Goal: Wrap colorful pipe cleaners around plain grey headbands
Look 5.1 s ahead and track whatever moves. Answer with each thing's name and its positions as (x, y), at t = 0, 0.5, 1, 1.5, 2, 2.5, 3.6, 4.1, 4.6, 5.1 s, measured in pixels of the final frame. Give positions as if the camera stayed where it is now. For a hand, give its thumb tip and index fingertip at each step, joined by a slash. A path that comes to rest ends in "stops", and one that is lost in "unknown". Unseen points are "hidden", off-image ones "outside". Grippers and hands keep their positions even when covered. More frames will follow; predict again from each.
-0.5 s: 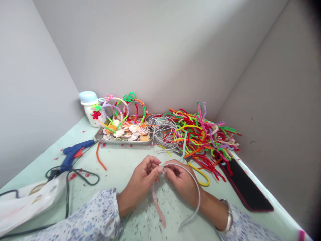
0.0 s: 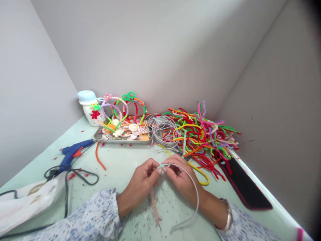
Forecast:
grey headband partly wrapped in pink: (167, 164) (167, 167) (168, 168) (168, 167) (168, 167) (168, 166) (168, 171) stops
mint green pipe cleaner: (184, 147) (184, 148) (185, 148) (185, 148) (185, 149) (185, 149) (170, 151) (167, 150) (175, 146) (175, 146)
right hand: (166, 168)/(162, 166) (167, 168)/(162, 169) (167, 170)/(162, 171) (168, 170)/(162, 170) (168, 171)/(162, 170) (169, 170)/(163, 168) (165, 167)/(164, 173) (165, 167)/(165, 172) stops

